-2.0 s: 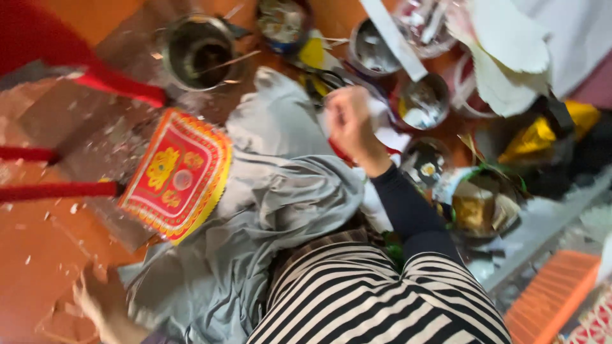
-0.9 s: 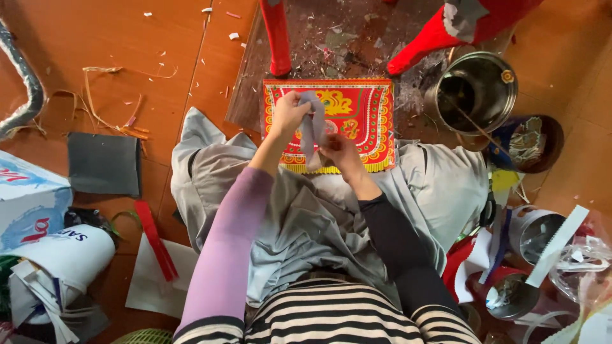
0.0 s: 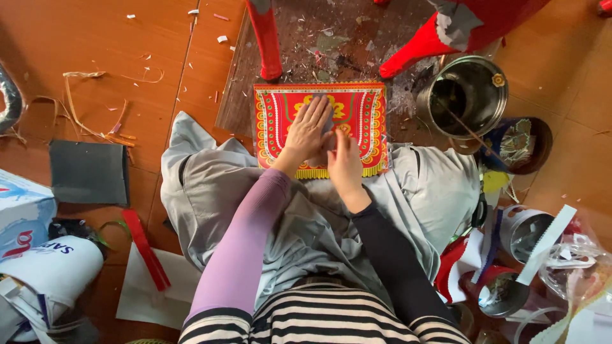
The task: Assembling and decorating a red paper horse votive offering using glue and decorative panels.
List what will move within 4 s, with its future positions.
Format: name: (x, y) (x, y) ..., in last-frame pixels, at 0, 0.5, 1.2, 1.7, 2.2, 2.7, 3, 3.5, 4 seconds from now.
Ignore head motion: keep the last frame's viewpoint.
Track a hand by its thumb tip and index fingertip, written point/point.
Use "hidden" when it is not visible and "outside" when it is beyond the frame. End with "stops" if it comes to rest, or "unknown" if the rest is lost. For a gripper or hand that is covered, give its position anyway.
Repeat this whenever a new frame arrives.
red and yellow decorative panel: (321, 130) (321, 130) (330, 132) (329, 150) (327, 144) (328, 151) (327, 165) (375, 132) (397, 18)
gray paper cutout: (325, 117) (334, 131) (322, 149) stops
left hand: (332, 131)/(328, 102) (330, 131)/(326, 93) (274, 127)/(263, 110) (272, 127)/(263, 114) (262, 108)/(251, 101) (272, 111)/(260, 100) (283, 116)/(277, 123) (255, 68)/(267, 76) outside
right hand: (329, 154)/(338, 134) (320, 170)/(321, 153) (312, 157)/(308, 144) (299, 170)/(308, 169) (313, 157)/(319, 163) (299, 189)/(309, 187) (340, 163)/(348, 151) (516, 80)/(520, 73) outside/(561, 4)

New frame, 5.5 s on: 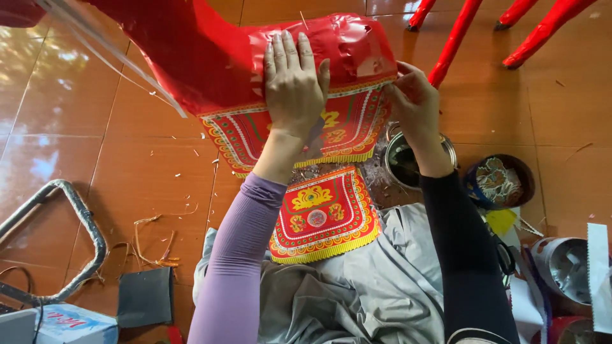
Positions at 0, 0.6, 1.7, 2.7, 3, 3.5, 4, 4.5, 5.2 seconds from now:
red paper horse: (253, 62) (253, 62) (253, 62) (253, 62) (234, 46) (252, 47) (271, 51) stops
red and yellow decorative panel: (306, 129) (302, 124) (293, 141) stops
left hand: (325, 58)/(298, 32) (321, 54)/(292, 30) (255, 224)/(256, 220) (266, 224)/(268, 219) (268, 225)/(268, 221) (272, 227)/(271, 224) (270, 219)/(270, 214) (261, 215)/(264, 209) (263, 219)/(265, 212)
right hand: (388, 83)/(392, 82) (370, 112)/(379, 100) (378, 201)/(397, 178) (189, 159)/(173, 149) (194, 151)/(196, 151) (183, 154)/(172, 104) (212, 136)/(211, 99) (265, 141)/(260, 116) (266, 141)/(245, 123)

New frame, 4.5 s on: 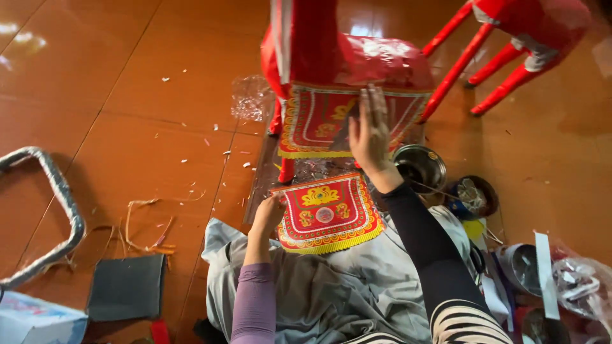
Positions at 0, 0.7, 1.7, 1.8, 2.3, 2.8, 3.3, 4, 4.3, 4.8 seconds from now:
red paper horse: (335, 59) (335, 59) (335, 59) (331, 55) (338, 47) (337, 89) (332, 90) (316, 95) (329, 90) (341, 99)
left hand: (283, 203)/(285, 198) (285, 207)/(285, 202) (285, 219)/(284, 219) (287, 218)/(284, 218) (281, 213)/(276, 215) (276, 207)/(251, 186) (312, 213)/(303, 202) (309, 213)/(305, 203) (265, 199)/(248, 196) (283, 205)/(270, 191)
right hand: (351, 114)/(364, 88) (356, 111)/(355, 88) (286, 194)/(294, 174) (277, 190)/(283, 172) (279, 177)/(284, 171) (329, 209)/(320, 198) (344, 184)/(344, 176) (323, 157)/(330, 144) (366, 143)/(366, 138) (361, 172)/(380, 151)

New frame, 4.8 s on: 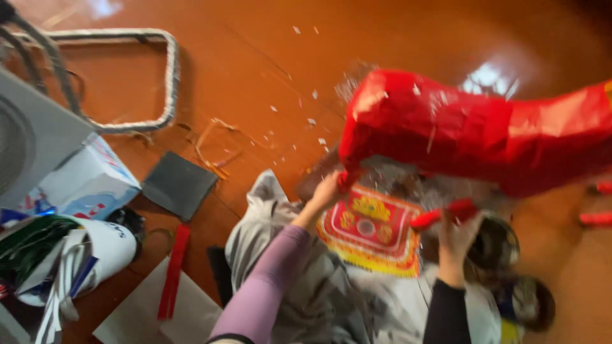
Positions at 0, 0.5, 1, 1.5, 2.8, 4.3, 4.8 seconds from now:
red paper horse: (469, 129) (456, 138) (454, 138) (454, 122) (456, 116) (455, 109) (463, 114)
wooden glue brush: hidden hidden hidden hidden (365, 175) (472, 206) (500, 201)
left hand: (347, 193)/(342, 173) (352, 187)/(350, 176) (353, 189)/(347, 175) (337, 187)/(331, 164) (346, 167)/(342, 155) stops
right hand: (445, 210)/(477, 202) (438, 213)/(459, 207) (447, 228)/(471, 217) (482, 276)/(485, 266) (365, 193)/(364, 191) (461, 220)/(468, 217) (484, 204)/(488, 208)

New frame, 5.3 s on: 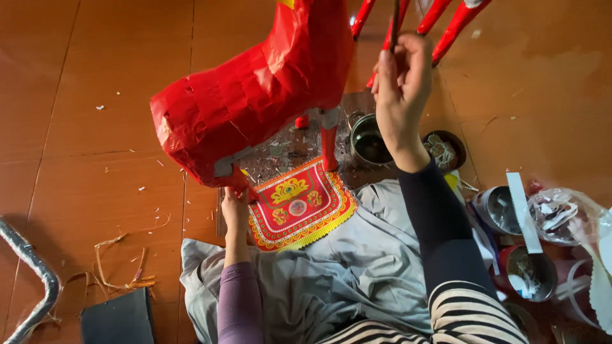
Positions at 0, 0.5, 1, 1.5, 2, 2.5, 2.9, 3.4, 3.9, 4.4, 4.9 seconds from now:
red paper horse: (258, 96) (259, 93) (253, 95) (254, 90) (269, 126) (221, 104) stops
wooden glue brush: (395, 24) (385, 34) (230, 97) (187, 103) (462, 137) (383, 145) (336, 189) (313, 230) (312, 203) (284, 192) (286, 204)
left hand: (246, 188)/(237, 185) (247, 188)/(238, 185) (249, 189)/(235, 182) (250, 190)/(234, 180) (262, 212)/(256, 214) (286, 231)/(278, 215) (281, 231)/(281, 215) (280, 232)/(279, 214) (280, 235)/(282, 217) (271, 230)/(273, 224) (175, 254)/(173, 254)
right hand: (386, 52)/(391, 48) (388, 57)/(376, 53) (271, 114)/(274, 111) (235, 128)/(239, 121) (458, 167)/(467, 150) (393, 145)/(396, 148) (371, 197)/(360, 191) (339, 229)/(329, 229) (328, 211)/(316, 203) (310, 207)/(302, 200) (309, 222)/(307, 216)

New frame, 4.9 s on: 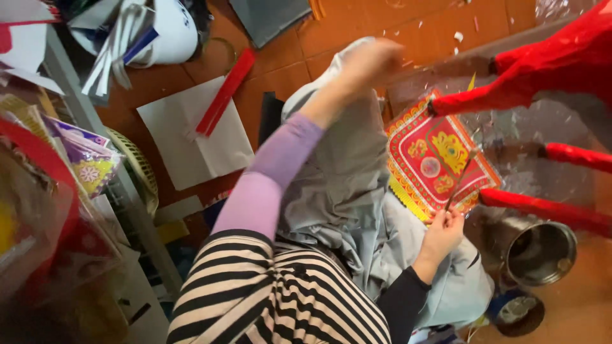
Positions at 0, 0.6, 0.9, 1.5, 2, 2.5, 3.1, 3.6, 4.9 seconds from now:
wooden glue brush: (461, 180) (437, 184) (438, 183) (431, 183) (432, 178) (443, 176) (457, 175) (454, 171) (449, 173)
long red paper strip: (226, 93) (206, 119) (204, 117) (197, 113) (204, 108) (224, 106) stops
small red paper piece: hidden hidden hidden hidden hidden (351, 37) (457, 132) (455, 131) (438, 142)
left hand: (396, 65)/(395, 62) (244, 64)/(243, 63) (246, 69)/(247, 66) (248, 70)/(247, 70) (254, 77)/(255, 79) outside (461, 119)/(469, 118) (452, 135)/(472, 123) (441, 143)/(462, 131)
right hand: (441, 208)/(446, 206) (427, 206)/(430, 202) (428, 205)/(432, 201) (422, 209)/(427, 204) (424, 204)/(428, 199) (439, 205)/(438, 200) (444, 214)/(455, 203) (445, 209)/(457, 197) (444, 211)/(450, 204)

